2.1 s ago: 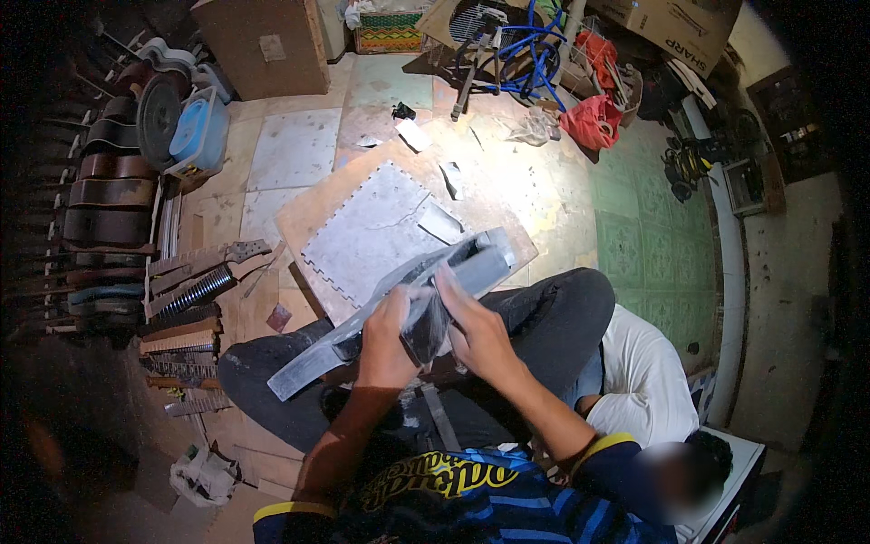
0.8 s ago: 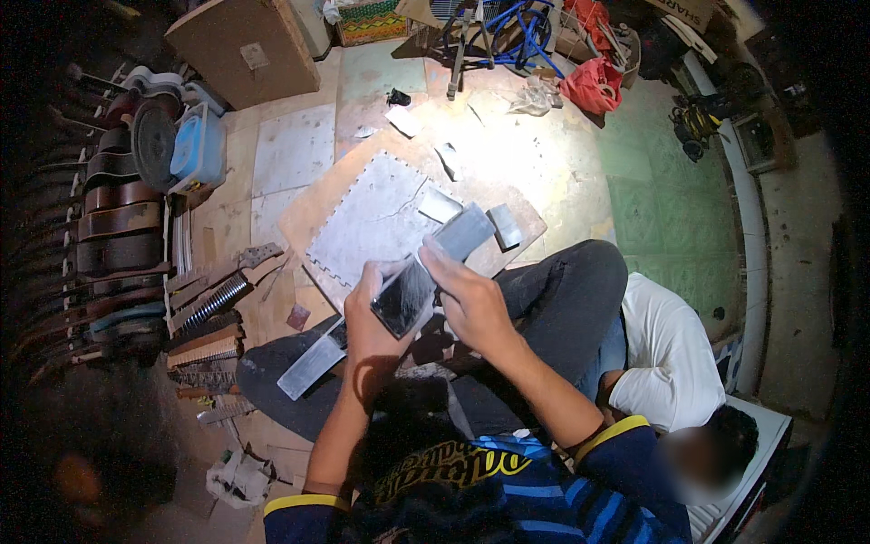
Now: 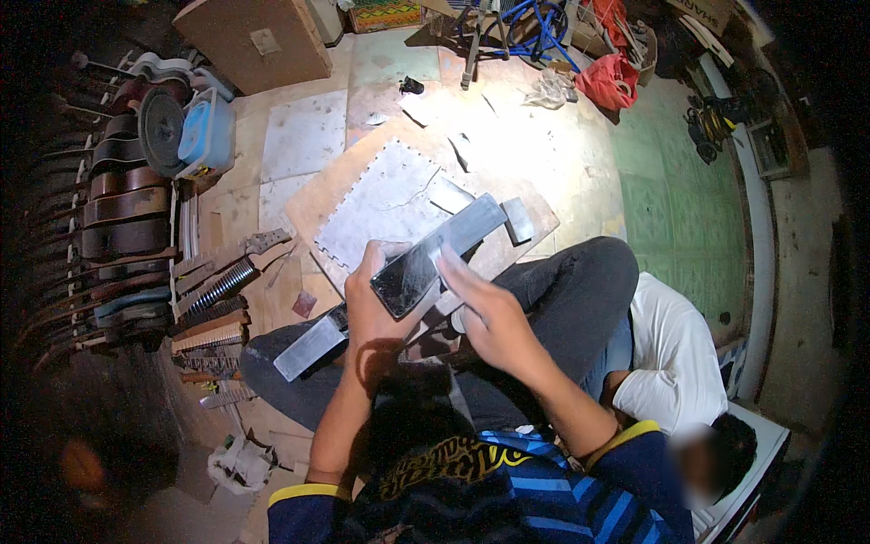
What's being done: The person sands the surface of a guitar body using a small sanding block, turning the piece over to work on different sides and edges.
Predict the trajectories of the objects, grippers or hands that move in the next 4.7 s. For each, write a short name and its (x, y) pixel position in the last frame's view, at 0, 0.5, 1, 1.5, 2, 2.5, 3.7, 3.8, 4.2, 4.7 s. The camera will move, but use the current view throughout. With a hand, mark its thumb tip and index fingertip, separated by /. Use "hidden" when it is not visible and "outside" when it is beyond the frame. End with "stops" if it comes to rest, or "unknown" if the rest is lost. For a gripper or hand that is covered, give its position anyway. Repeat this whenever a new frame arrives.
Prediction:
dusty gray-black guitar body: (412, 275) (414, 274) (416, 271) (419, 271) (422, 275) (418, 266) (407, 251) (415, 250) (412, 264) (407, 264)
small folded white sandpaper: (439, 258) (446, 255) (447, 253) (454, 240) (459, 233) (477, 198) (481, 188) (467, 203) (428, 263) (425, 269)
left hand: (438, 287)/(411, 255) (444, 281)/(414, 251) (442, 284)/(413, 253) (442, 283)/(413, 252) (445, 285)/(418, 251) (438, 279)/(408, 252) (430, 267)/(400, 243) (438, 268)/(408, 244) (441, 262)/(412, 243) (446, 255)/(423, 244)
right hand: (469, 302)/(441, 251) (472, 294)/(446, 244) (472, 293)/(446, 241) (472, 290)/(443, 241) (476, 298)/(447, 244) (502, 242)/(472, 189) (504, 231)/(483, 177) (482, 259)/(454, 206) (455, 307)/(426, 246) (453, 323)/(411, 272)

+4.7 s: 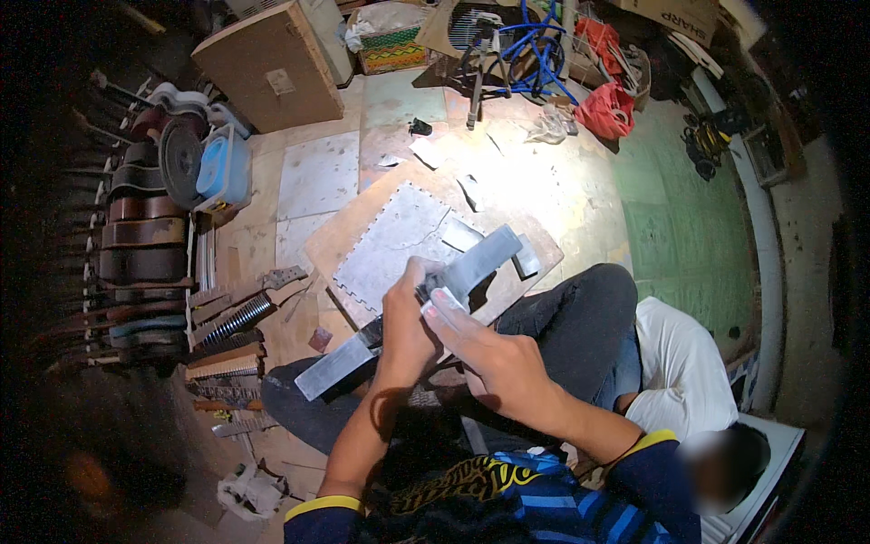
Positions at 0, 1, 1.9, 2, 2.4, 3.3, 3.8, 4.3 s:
dusty gray-black guitar body: (423, 296) (412, 303) (444, 308) (442, 310) (451, 308) (424, 303) stops
small folded white sandpaper: (439, 301) (485, 269) (471, 292) (455, 320) (473, 306) (484, 320) (470, 322) (470, 325)
left hand: (458, 288)/(437, 279) (493, 264)/(479, 253) (471, 311)/(434, 266) (471, 311)/(420, 253) (479, 325)/(422, 247) (470, 327)/(428, 244) (464, 322)/(423, 242) (463, 335)/(430, 250)
right hand: (466, 349)/(427, 303) (521, 321)/(485, 266) (494, 329)/(461, 291) (492, 338)/(455, 302) (505, 334)/(462, 304) (510, 333)/(474, 303) (499, 347)/(458, 312) (503, 354)/(458, 328)

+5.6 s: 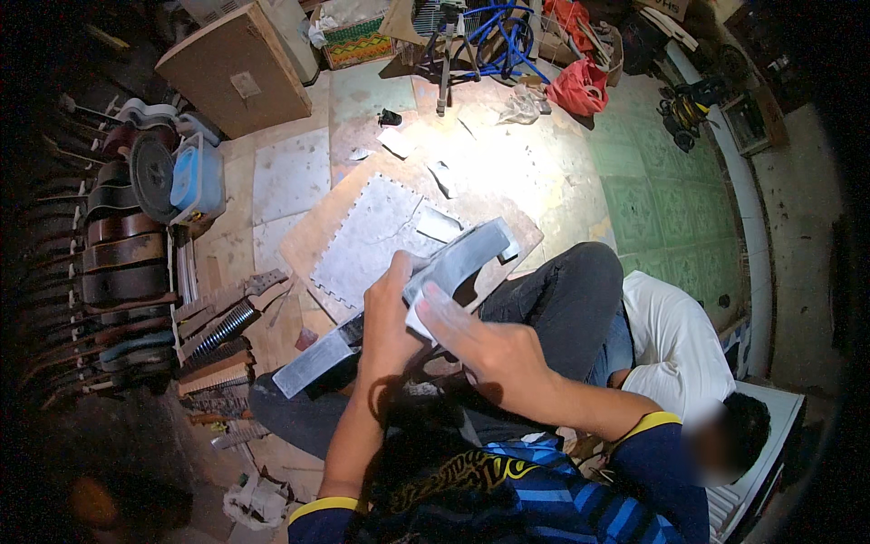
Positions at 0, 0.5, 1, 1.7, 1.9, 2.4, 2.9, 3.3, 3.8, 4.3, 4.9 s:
dusty gray-black guitar body: (419, 283) (416, 282) (414, 284) (415, 287) (415, 302) (416, 308) (412, 307) (416, 296) (412, 294) (403, 311) (409, 309)
small folded white sandpaper: (420, 316) (417, 315) (412, 318) (403, 314) (410, 292) (422, 273) (427, 286) (408, 310) (409, 306) (412, 300) (421, 290)
left hand: (445, 290)/(426, 270) (438, 286)/(422, 271) (435, 289)/(417, 274) (430, 305)/(408, 287) (431, 305)/(410, 283) (434, 309)/(411, 292) (431, 308)/(407, 290) (429, 309)/(403, 294) stops
right hand: (460, 349)/(423, 295) (463, 347)/(421, 296) (451, 351)/(415, 300) (453, 348)/(412, 293) (448, 346)/(412, 292) (456, 317)/(420, 268) (451, 323)/(416, 280) (449, 347)/(412, 300) (445, 336)/(412, 294) (449, 326)/(413, 291) (453, 327)/(414, 291)

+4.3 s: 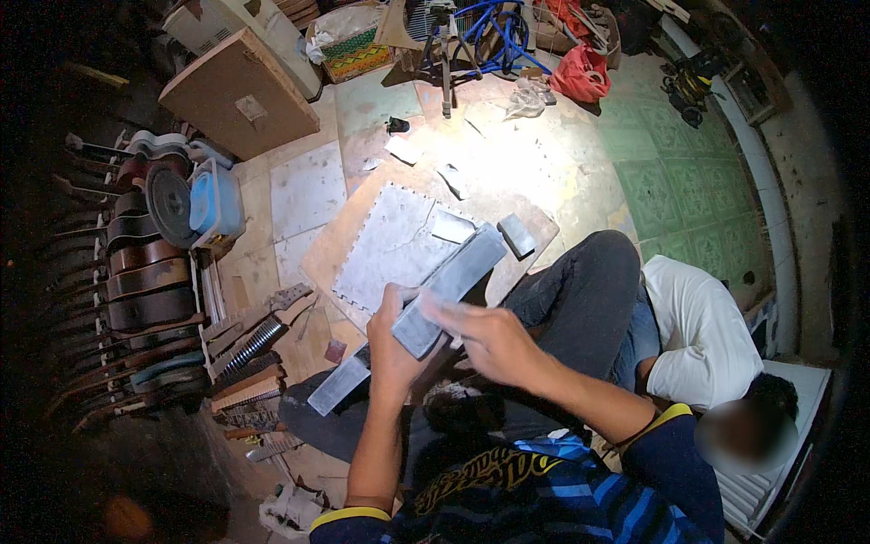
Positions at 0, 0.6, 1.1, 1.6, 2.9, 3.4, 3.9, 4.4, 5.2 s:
dusty gray-black guitar body: (420, 316) (426, 313) (420, 313) (416, 298) (411, 297) (421, 304) (420, 304) (424, 308) (429, 294)
small folded white sandpaper: (427, 305) (436, 294) (425, 299) (456, 237) (431, 294) (432, 328) (437, 331) (446, 323) (482, 283)
left hand: (447, 318)/(418, 296) (446, 318)/(416, 300) (440, 322)/(406, 294) (434, 307)/(406, 282) (435, 320)/(409, 275) (442, 323)/(416, 282) (442, 323)/(414, 283) (450, 327)/(420, 290) (450, 331)/(420, 303)
right hand: (467, 327)/(427, 296) (470, 328)/(428, 296) (463, 325)/(419, 297) (487, 267)/(451, 234) (454, 327)/(431, 296) (458, 323)/(436, 312) (458, 345)/(437, 325) (464, 343)/(443, 312) (491, 307)/(476, 285)

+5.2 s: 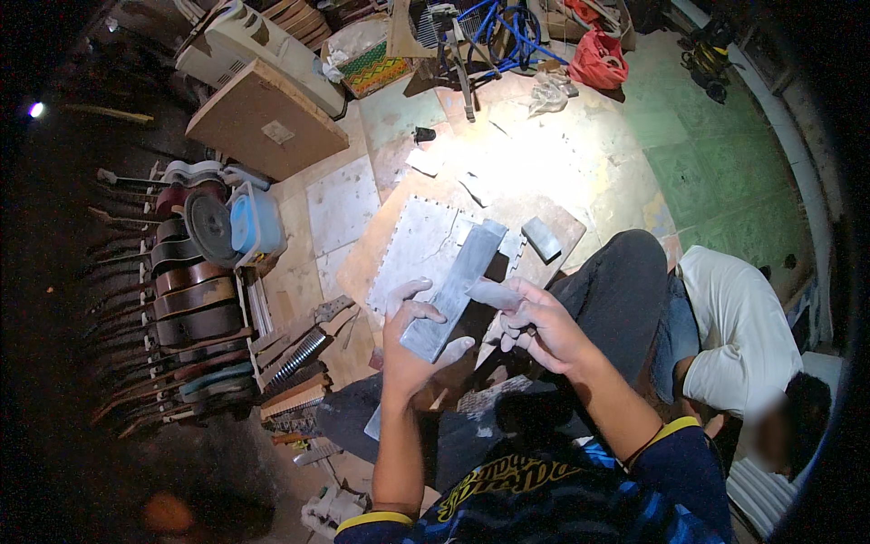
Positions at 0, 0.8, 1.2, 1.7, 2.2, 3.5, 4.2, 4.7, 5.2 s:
dusty gray-black guitar body: (443, 307) (456, 319) (459, 325) (456, 327) (454, 327) (454, 325) (454, 328) (450, 315) (462, 317)
small folded white sandpaper: (495, 294) (511, 329) (476, 329) (471, 348) (469, 350) (472, 325) (477, 326) (471, 353) (500, 341)
left hand: (466, 342)/(435, 316) (482, 345)/(452, 313) (491, 352)/(461, 309) (483, 348)/(458, 308) (481, 352)/(454, 309) (485, 354)/(461, 304) (484, 354)/(460, 303) (476, 336)/(454, 290) (490, 342)/(466, 290)
right hand: (505, 317)/(490, 296) (500, 332)/(501, 316) (490, 352)/(476, 338) (491, 353)/(473, 340) (486, 359)/(469, 346) (481, 355)/(472, 337) (497, 338)/(479, 328) (482, 365)/(472, 353) (490, 359)/(485, 336)

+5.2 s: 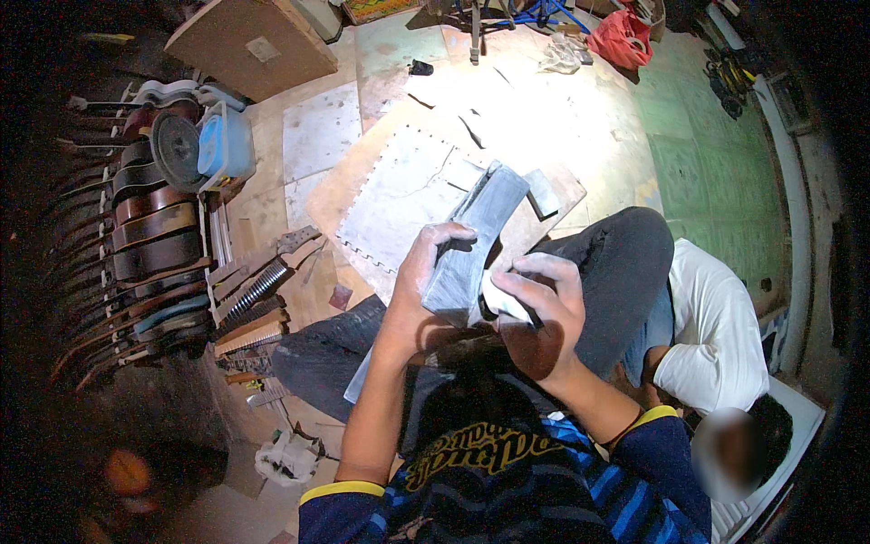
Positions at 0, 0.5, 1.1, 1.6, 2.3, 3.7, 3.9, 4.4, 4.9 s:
dusty gray-black guitar body: (458, 265) (455, 272) (450, 270) (458, 278) (445, 266) (447, 237) (458, 223) (447, 251) (453, 251)
small folded white sandpaper: (504, 301) (471, 266) (465, 285) (470, 261) (452, 268) (435, 260) (428, 233) (459, 227) (469, 210)
left hand: (487, 298)/(467, 234) (480, 294)/(466, 241) (480, 296)/(465, 233) (488, 288)/(476, 206) (476, 272)/(449, 184) (484, 266)/(454, 156) (484, 264)/(458, 158) (475, 279)/(437, 172) (477, 294)/(429, 173)
right hand: (488, 320)/(490, 293) (486, 310)/(473, 293) (485, 315)/(466, 283) (501, 308)/(462, 263) (486, 314)/(444, 259) (472, 304)/(432, 262) (471, 298)/(430, 256) (485, 269)/(450, 226) (500, 263)/(463, 221)

